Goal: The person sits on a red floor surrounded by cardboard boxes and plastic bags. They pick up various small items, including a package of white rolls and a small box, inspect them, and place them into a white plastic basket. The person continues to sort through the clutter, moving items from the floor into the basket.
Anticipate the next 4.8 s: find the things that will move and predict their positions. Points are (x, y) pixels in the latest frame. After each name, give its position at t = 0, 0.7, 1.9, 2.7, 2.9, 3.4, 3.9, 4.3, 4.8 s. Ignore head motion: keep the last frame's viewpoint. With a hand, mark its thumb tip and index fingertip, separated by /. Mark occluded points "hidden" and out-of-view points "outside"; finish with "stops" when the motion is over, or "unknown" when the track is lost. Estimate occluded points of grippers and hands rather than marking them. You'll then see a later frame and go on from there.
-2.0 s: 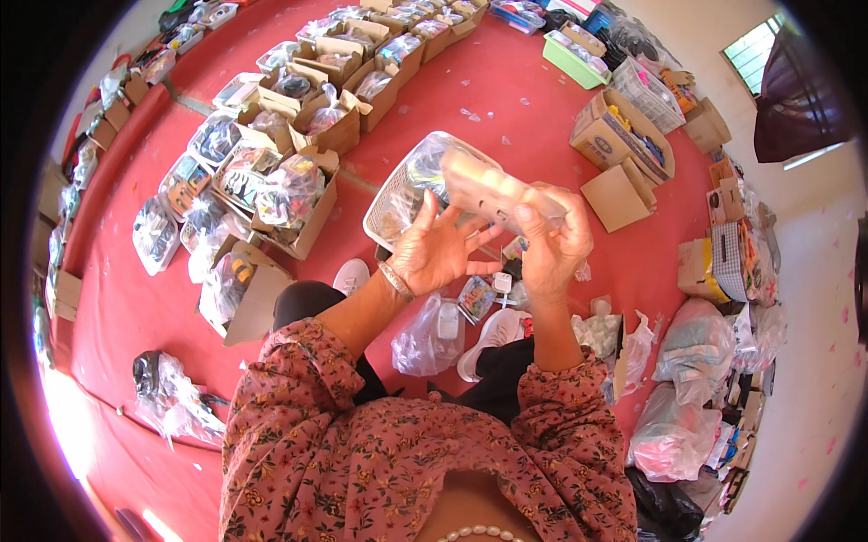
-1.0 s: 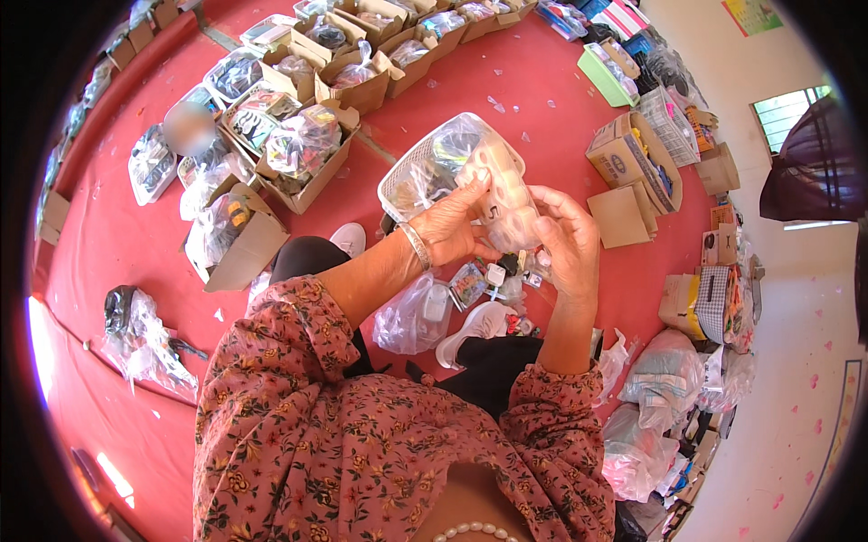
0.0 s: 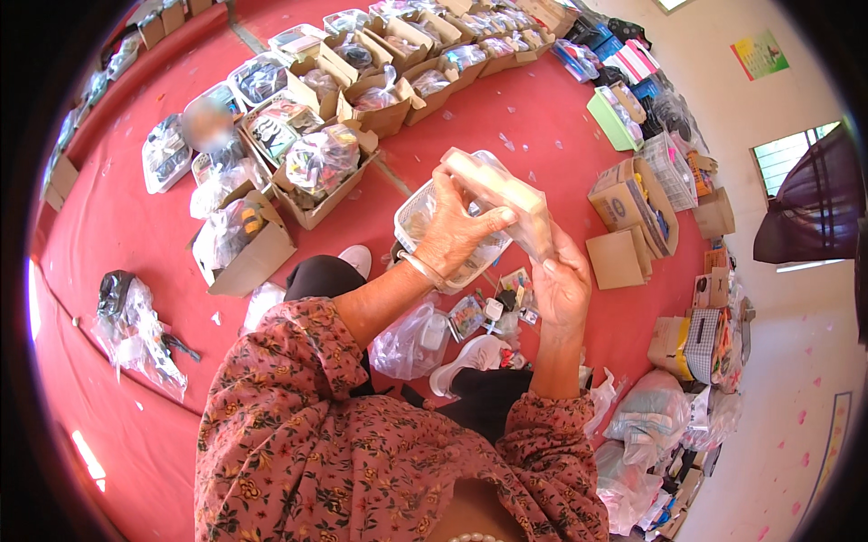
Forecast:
clear pack of heart-shaped candles: (502, 198) (496, 203) (506, 223) (505, 209) (503, 205) (513, 257) (516, 268) (514, 209) (532, 206)
left hand: (512, 213)/(470, 164) (467, 174)/(520, 201) (490, 185)/(531, 225) (497, 196)/(521, 211) (502, 200)/(496, 187) (509, 211)/(526, 250) (515, 218)/(530, 265) (520, 208)/(480, 181) (509, 230)/(486, 165)
right hand: (550, 260)/(542, 216) (529, 250)/(525, 223) (521, 241)/(524, 233) (525, 249)/(535, 227) (527, 253)/(539, 227) (536, 250)/(538, 242) (543, 244)/(539, 244) (525, 243)/(538, 223) (570, 234)/(568, 222)

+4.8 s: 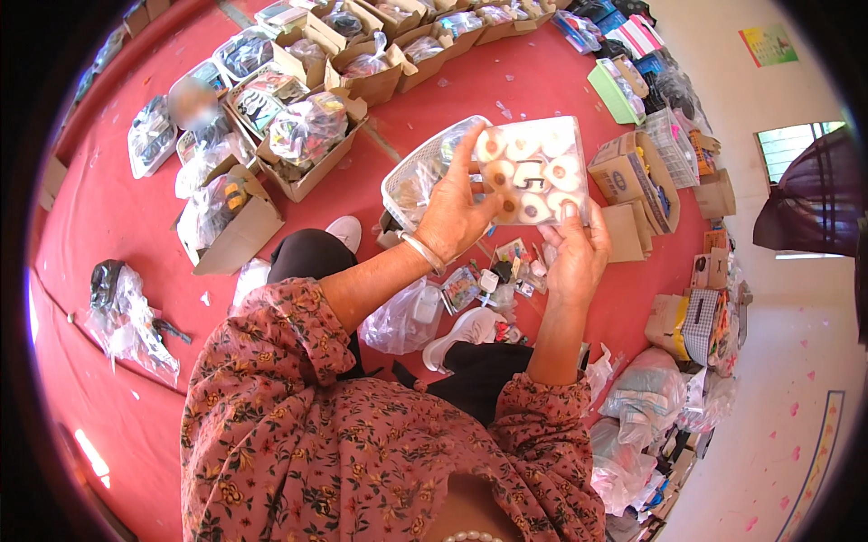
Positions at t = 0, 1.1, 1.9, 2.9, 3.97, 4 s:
clear pack of heart-shaped candles: (530, 172) (549, 192) (522, 178) (435, 199) (445, 212) (447, 212)
left hand: (504, 198)/(479, 127) (509, 196)/(507, 169) (454, 116)/(468, 117) (421, 119)/(444, 123) (433, 139)/(444, 134) (432, 139)/(443, 133)
right hand: (572, 204)/(569, 191) (590, 217)/(591, 195) (548, 207)/(560, 202) (415, 227)/(462, 187) (456, 210)/(471, 181) (462, 204)/(472, 183)

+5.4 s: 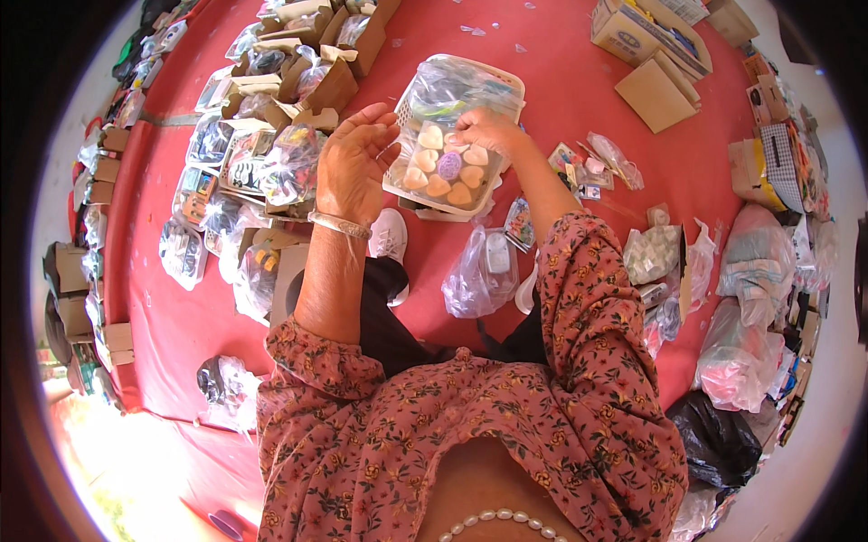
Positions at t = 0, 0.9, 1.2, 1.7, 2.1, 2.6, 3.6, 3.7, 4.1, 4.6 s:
clear pack of heart-shaped candles: (448, 165) (352, 97) (350, 92) (345, 89) (422, 132) (440, 158) (413, 159) (414, 160) (403, 150) (458, 173)
small clear bag of dark and yellow items: hidden (421, 166) (422, 169) (482, 113) (624, 183) (607, 252) (597, 269) (601, 267) (591, 250) (577, 267)
left hand: (374, 125)/(380, 110) (323, 118)/(332, 111) (319, 115)/(330, 107) (319, 113)/(327, 103) (400, 132)/(405, 127) (433, 151)/(435, 151) (418, 150)/(377, 164) (423, 147)/(384, 168) (413, 143)/(375, 162) (425, 195)/(410, 193)
right hand: (453, 140)/(458, 134) (430, 172)/(438, 156) (422, 164)/(425, 154) (481, 67)/(476, 72) (634, 168)/(629, 173) (620, 239)/(615, 243) (613, 260)/(612, 265) (615, 257)/(614, 260) (588, 259)/(586, 263) (569, 288)/(568, 287)

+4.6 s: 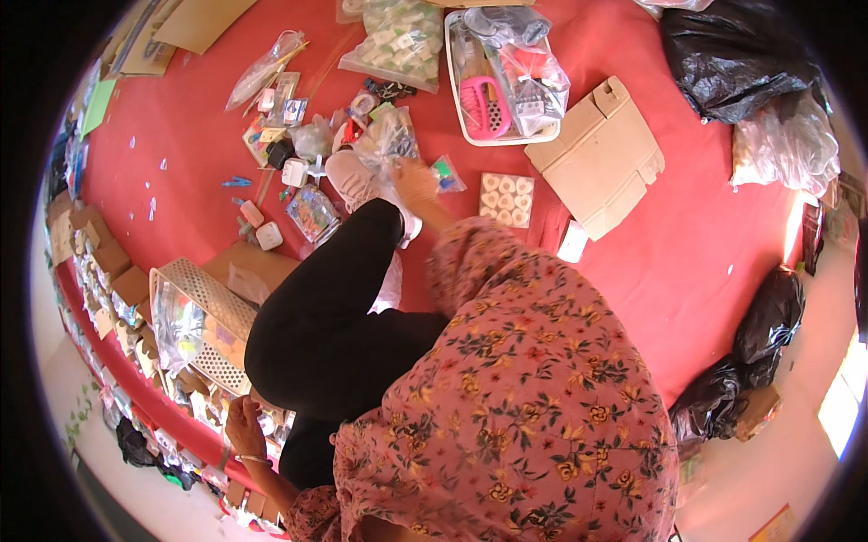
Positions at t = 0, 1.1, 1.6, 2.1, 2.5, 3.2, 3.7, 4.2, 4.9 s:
package of white rolls: (506, 201) hidden hidden (457, 151) (159, 343) (222, 361) stops
left hand: (244, 396)/(247, 397) (321, 359)/(311, 357) (324, 360)/(314, 358) (325, 345)/(318, 336) (321, 350)/(315, 338) (319, 360)/(304, 335) (310, 366)/(308, 354) (319, 364)/(308, 340) (314, 367)/(306, 349)
right hand: (403, 172)/(405, 168) (495, 151)/(500, 144) (480, 156)/(482, 149) (481, 130)/(468, 116) (155, 283)/(158, 273) (213, 330)/(222, 323) (222, 336)/(238, 316) (188, 332)/(160, 329) (168, 317)/(161, 311)

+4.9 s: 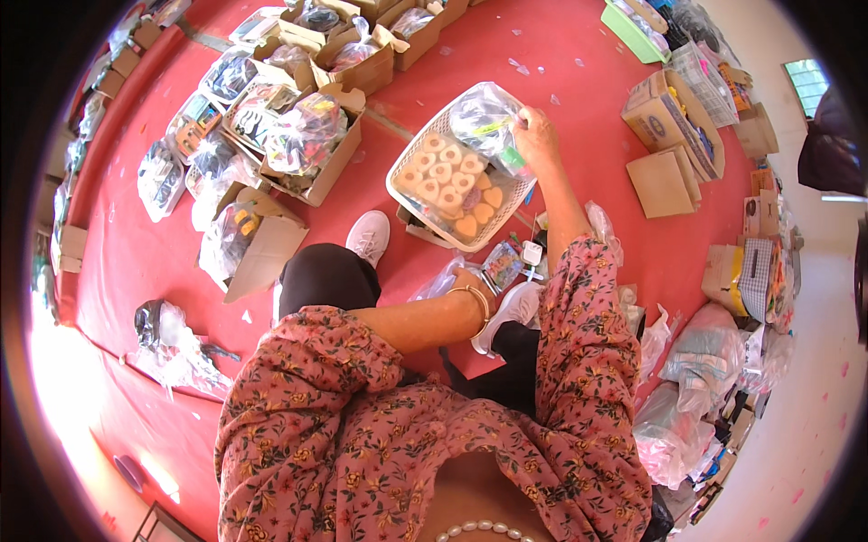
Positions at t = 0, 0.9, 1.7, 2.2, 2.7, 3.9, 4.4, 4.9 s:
package of white rolls: (442, 173) (442, 173) (442, 173) (444, 180) (524, 155) hidden (512, 151) (512, 151)
large clear bag of colorful items: (492, 126) (597, 119) (404, 58) (434, 66) (461, 66) (473, 127) (443, 156) (439, 164)
left hand: (471, 323)/(475, 309) (529, 267)/(527, 211) (367, 75)/(402, 50) (397, 83)/(429, 60) (411, 84)/(443, 65) (468, 113)/(477, 109) (433, 96)/(419, 83) (443, 112)/(438, 94)
right hand: (510, 123)/(517, 116) (622, 114)/(629, 102) (484, 146)/(496, 149) (460, 154)/(465, 147) (528, 141)/(532, 132) (494, 123)/(481, 104) (450, 159)/(481, 154) (422, 174)/(443, 148)

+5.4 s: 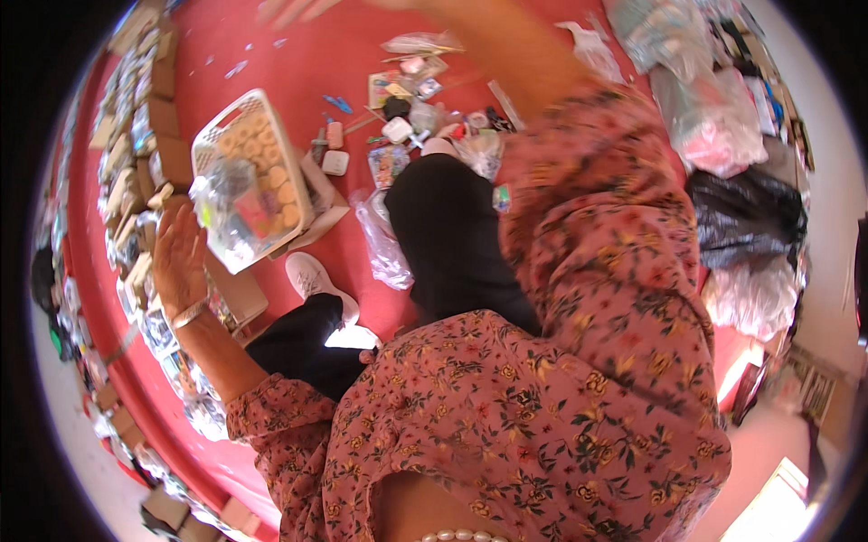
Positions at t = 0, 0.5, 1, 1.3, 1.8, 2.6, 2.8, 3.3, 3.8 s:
small clear bag of dark and yellow items: (479, 153) (479, 153) (479, 153) (479, 153) (477, 151) (263, 193) (272, 190) (277, 200) (268, 196)
left hand: (164, 237)/(171, 215) (188, 234)/(196, 255) (334, 251)/(339, 232) (350, 263)/(348, 245) (356, 261)/(345, 251) (345, 268)/(344, 263) (343, 266)/(343, 261) (345, 272)/(341, 266) (321, 269)/(312, 275)
right hand: outside/(262, 25) (536, 264)/(535, 266) (488, 211)/(486, 197) (479, 194)/(485, 191) (482, 137)/(479, 136) (247, 179)/(255, 184) (264, 190)/(268, 175) (263, 212)/(240, 190) (448, 42)/(445, 52)

